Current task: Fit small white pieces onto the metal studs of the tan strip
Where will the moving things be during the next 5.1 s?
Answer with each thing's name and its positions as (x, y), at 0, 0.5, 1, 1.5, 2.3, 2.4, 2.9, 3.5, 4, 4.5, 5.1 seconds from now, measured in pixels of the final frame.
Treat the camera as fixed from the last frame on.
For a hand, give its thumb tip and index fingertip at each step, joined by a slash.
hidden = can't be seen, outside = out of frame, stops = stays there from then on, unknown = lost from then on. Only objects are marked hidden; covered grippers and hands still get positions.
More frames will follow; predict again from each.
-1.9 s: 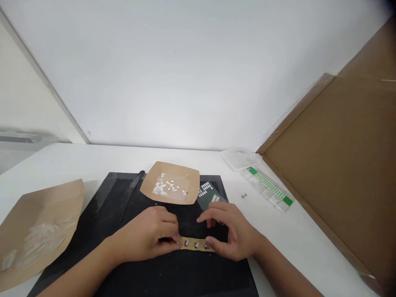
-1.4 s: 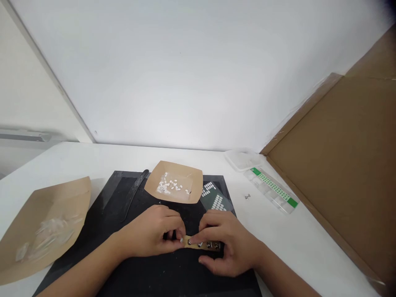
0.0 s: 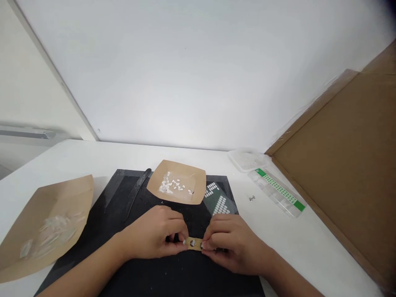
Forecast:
left hand: (185, 243)/(185, 242) (186, 243)/(185, 242) (187, 243)/(185, 242) (186, 245)/(185, 243) (185, 245)/(184, 243) (185, 243)/(184, 242) (190, 254)/(180, 242) (166, 200)/(181, 186) (158, 194)/(174, 178) (167, 201)/(179, 194) (172, 199)/(176, 203)
right hand: (204, 250)/(209, 254) (206, 258)/(209, 244) (211, 255)/(220, 254) (220, 249)/(216, 245) (223, 242)/(210, 230) (222, 238)/(211, 233) (225, 200)/(225, 208) (226, 200)/(220, 192) (223, 202)/(219, 199) (229, 198)/(219, 201) (223, 241)/(217, 196)

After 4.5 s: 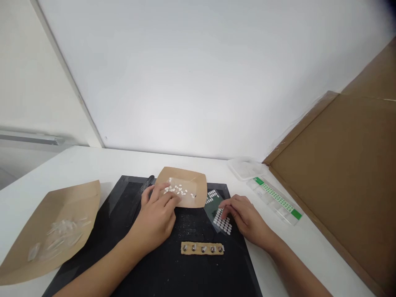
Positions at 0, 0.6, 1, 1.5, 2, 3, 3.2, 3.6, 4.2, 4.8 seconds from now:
left hand: (170, 207)/(182, 200) (175, 205)/(179, 209) (180, 207)/(182, 202) (178, 207)/(182, 197) (181, 206)/(184, 204) (176, 211)/(188, 202) (183, 211)/(187, 207) (182, 210)/(185, 207) (174, 208)/(177, 190) (143, 199)/(144, 198)
right hand: (229, 205)/(219, 208) (224, 248)/(218, 203) (223, 229)/(220, 209) (229, 207)/(227, 208) (236, 198)/(234, 200) (250, 190)/(245, 182) (253, 191)/(246, 191) (263, 196)/(244, 199) (237, 196)/(237, 198) (235, 197)/(229, 195)

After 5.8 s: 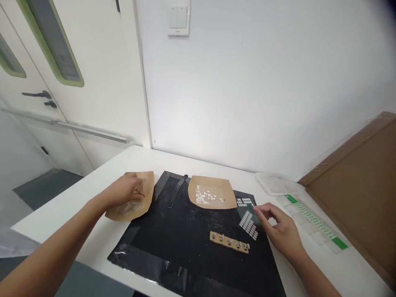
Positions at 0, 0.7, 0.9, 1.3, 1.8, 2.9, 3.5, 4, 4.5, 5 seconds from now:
black nail file: (178, 190) (178, 190) (178, 190) (178, 190) (178, 190) (180, 187) (215, 184) (213, 189) stops
clear artificial nail tip: hidden (170, 174) (201, 186) (237, 215) (236, 225) (241, 223) (238, 205) (221, 184) stops
right hand: (256, 209)/(256, 212) (247, 215)/(247, 219) (240, 219)/(239, 225) (240, 224)/(235, 214) (240, 227)/(238, 231) (247, 225)/(244, 226) (242, 206)/(241, 211) (223, 184)/(223, 187) stops

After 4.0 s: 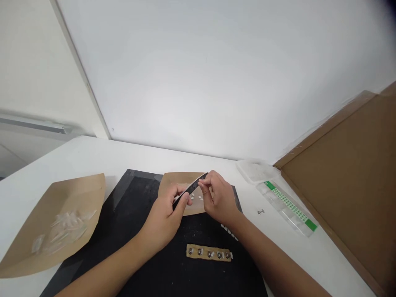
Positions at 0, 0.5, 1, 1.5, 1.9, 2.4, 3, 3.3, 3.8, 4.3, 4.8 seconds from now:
black nail file: (189, 191) (188, 192) (187, 192) (188, 192) (188, 194) (187, 191) (186, 190) (187, 185) (191, 189) (198, 190) (193, 190)
clear artificial nail tip: (199, 183) (199, 184) (196, 186) (198, 186) (195, 190) (194, 184) (197, 179) (199, 180) (208, 193) (204, 197) (204, 199)
left hand: (189, 193)/(189, 201) (190, 195)/(191, 199) (188, 194)/(184, 211) (188, 195)/(194, 192) (188, 196)/(192, 199) (186, 195)/(192, 193) (185, 194)/(192, 189) (183, 192)/(188, 186) (186, 199)/(192, 186) (189, 204)/(200, 193) (191, 205)/(202, 192)
right hand: (202, 183)/(202, 187) (202, 185)/(202, 190) (201, 187)/(201, 193) (202, 184)/(201, 192) (201, 188)/(200, 197) (198, 185)/(199, 195) (199, 181)/(201, 191) (201, 182)/(200, 186) (210, 195)/(207, 194) (207, 200)/(206, 201) (208, 202)/(205, 202)

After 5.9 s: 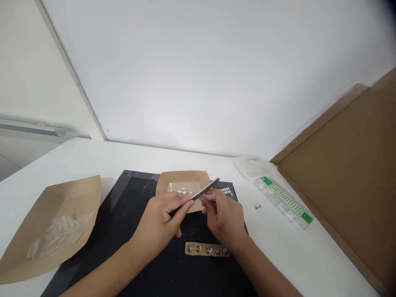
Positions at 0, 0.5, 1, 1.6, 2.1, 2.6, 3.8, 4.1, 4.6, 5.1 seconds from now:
black nail file: (196, 196) (192, 197) (190, 194) (191, 196) (191, 192) (197, 196) (196, 196) (193, 197) (194, 194) (190, 192)
clear artificial nail tip: (201, 197) (197, 194) (199, 185) (194, 196) (197, 190) (201, 197) (203, 193) (201, 192) (205, 189) (200, 196)
left hand: (191, 203)/(198, 199) (188, 203)/(198, 198) (185, 200)/(195, 197) (185, 201)/(194, 196) (185, 199)/(194, 195) (189, 204)/(200, 197) (191, 201)/(199, 196) (189, 201)/(197, 197) (188, 200)/(197, 194) (186, 202)/(191, 194)
right hand: (206, 197)/(204, 201) (204, 193)/(200, 202) (202, 187)/(200, 197) (202, 187)/(200, 198) (201, 188)/(201, 195) (204, 195)/(206, 196) (207, 192)/(206, 199) (205, 190)/(205, 197) (208, 190)/(208, 192) (204, 196)/(203, 196)

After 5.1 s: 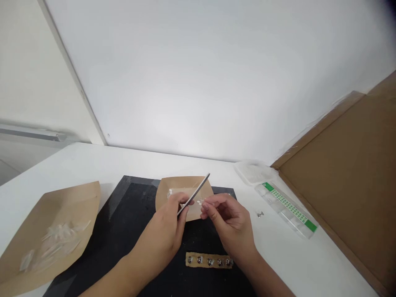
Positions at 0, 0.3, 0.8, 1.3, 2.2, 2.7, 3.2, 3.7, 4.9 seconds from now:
black nail file: (191, 199) (192, 194) (199, 205) (197, 207) (192, 205) (191, 204) (189, 204) stops
clear artificial nail tip: (202, 204) (197, 209) (211, 197) (208, 203) (204, 193) (197, 198) (195, 202) (195, 200) (197, 195)
left hand: (187, 209)/(193, 201) (184, 213)/(193, 192) (191, 217)/(204, 197) (194, 215)/(200, 204) (191, 205)/(186, 227) (190, 207)/(192, 223) (190, 207)/(193, 221) (189, 206)/(198, 212) (188, 206)/(195, 216)
right hand: (205, 204)/(205, 204) (201, 212)/(199, 209) (214, 200)/(213, 201) (212, 204)/(210, 204) (206, 195)/(205, 201) (203, 193)/(203, 204) (200, 194)/(202, 208) stops

